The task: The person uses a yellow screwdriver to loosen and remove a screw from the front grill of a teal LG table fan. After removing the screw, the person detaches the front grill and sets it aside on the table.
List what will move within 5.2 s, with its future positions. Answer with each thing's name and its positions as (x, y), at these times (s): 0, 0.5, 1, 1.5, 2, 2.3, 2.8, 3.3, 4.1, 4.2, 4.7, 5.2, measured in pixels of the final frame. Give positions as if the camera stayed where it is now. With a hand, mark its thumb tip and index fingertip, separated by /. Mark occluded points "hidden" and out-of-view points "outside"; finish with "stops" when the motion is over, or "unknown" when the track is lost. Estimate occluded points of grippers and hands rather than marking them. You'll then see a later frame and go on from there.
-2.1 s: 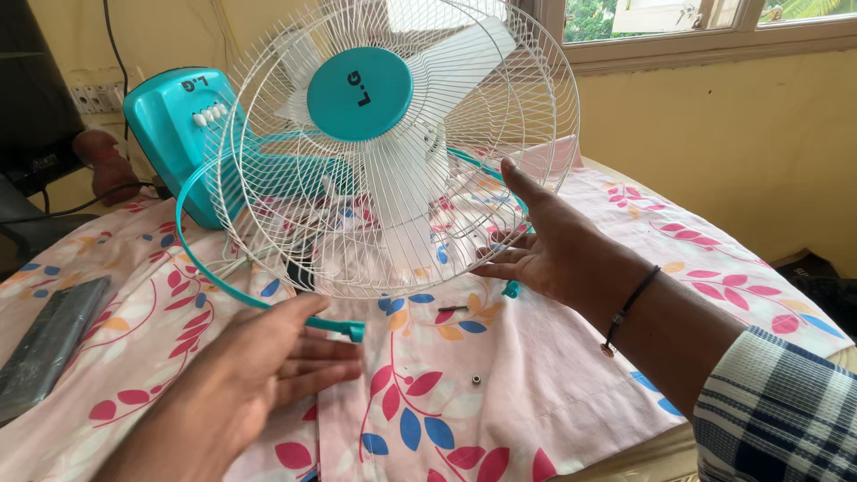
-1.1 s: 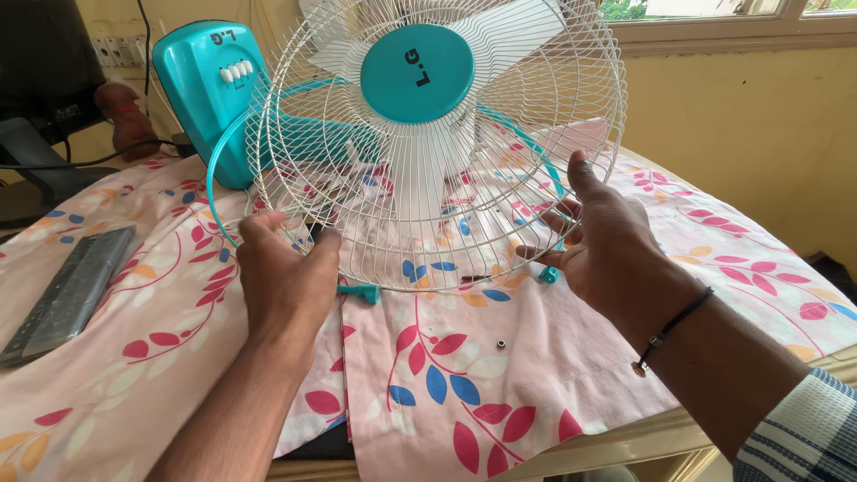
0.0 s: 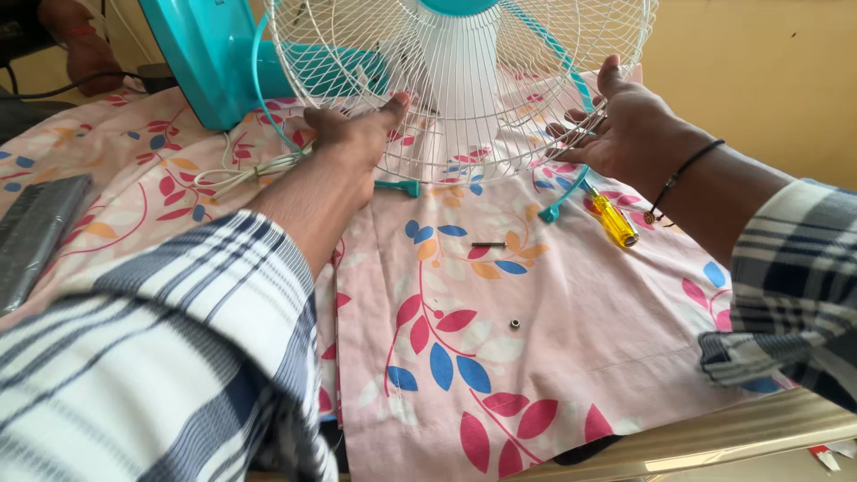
teal plastic rim ring: (258, 87) (258, 87) (201, 72) outside outside (234, 24) outside outside outside outside (203, 26) (268, 39)
white wire front grill with teal cap: (458, 54) (463, 43) (475, 52) (471, 53) (413, 68) (385, 58) stops
left hand: (409, 107)/(308, 121) (376, 124)/(342, 126) (279, 178)/(220, 166) (157, 63)/(179, 90) (251, 96)/(284, 97) (240, 145)/(271, 145) (223, 184)/(255, 198) (274, 160)/(305, 176) (308, 132)/(334, 138) (322, 134)/(344, 135) (351, 149)/(360, 147) (432, 192)/(412, 187)
right hand: (609, 59)/(595, 90) (615, 91)/(599, 137) (641, 125)/(604, 150) (617, 149)/(600, 176) (604, 148)/(593, 168) (596, 162)/(579, 173) (558, 230)/(581, 234) (559, 267)/(558, 265) (584, 264)/(536, 266) (570, 253)/(517, 251) (509, 269)/(454, 271) (478, 274)/(460, 252)

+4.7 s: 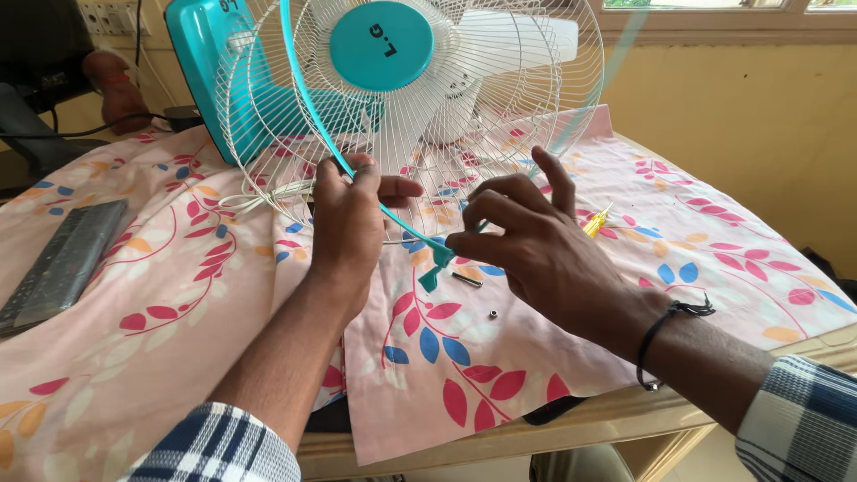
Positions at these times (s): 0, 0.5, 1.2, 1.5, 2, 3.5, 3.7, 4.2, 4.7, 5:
teal plastic rim ring: (296, 74) (327, 79) (320, 85) (253, 99) (46, 152) outside outside (33, 173) stops
left hand: (363, 160)/(370, 159) (430, 193)/(413, 192) (427, 178)/(416, 176) (408, 188)/(396, 194) (361, 208)/(333, 238) (159, 285)/(203, 298) (179, 284)/(219, 319) (304, 230)/(309, 269) (314, 196)/(321, 208) (320, 204)/(301, 193)
right hand: (493, 254)/(448, 254) (468, 258)/(452, 238) (609, 187)/(690, 151) (515, 192)/(502, 202) (382, 217)/(365, 182) (278, 267)/(246, 222) (300, 267)/(271, 226) (424, 229)/(416, 219) (502, 199)/(512, 188) (521, 172)/(547, 179)

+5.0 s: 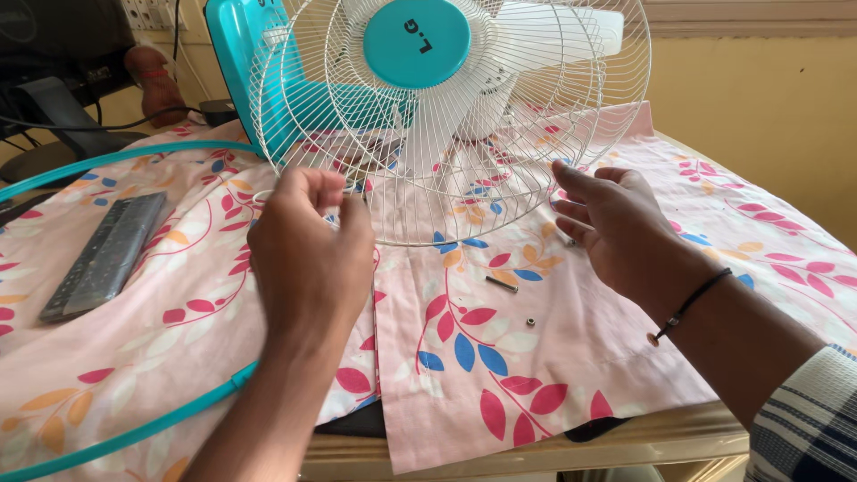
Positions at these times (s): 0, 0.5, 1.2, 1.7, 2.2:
white wire front grill with teal cap: (422, 80) (429, 85) (465, 92) (471, 85) (474, 77)
left hand: (352, 199)/(333, 189) (371, 209)/(327, 195) (412, 185)/(376, 151) (412, 185)/(393, 143) (404, 201)/(390, 180)
right hand: (560, 168)/(586, 175) (535, 170)/(552, 175) (563, 112)/(564, 136) (564, 120)/(567, 144) (583, 123)/(571, 131)

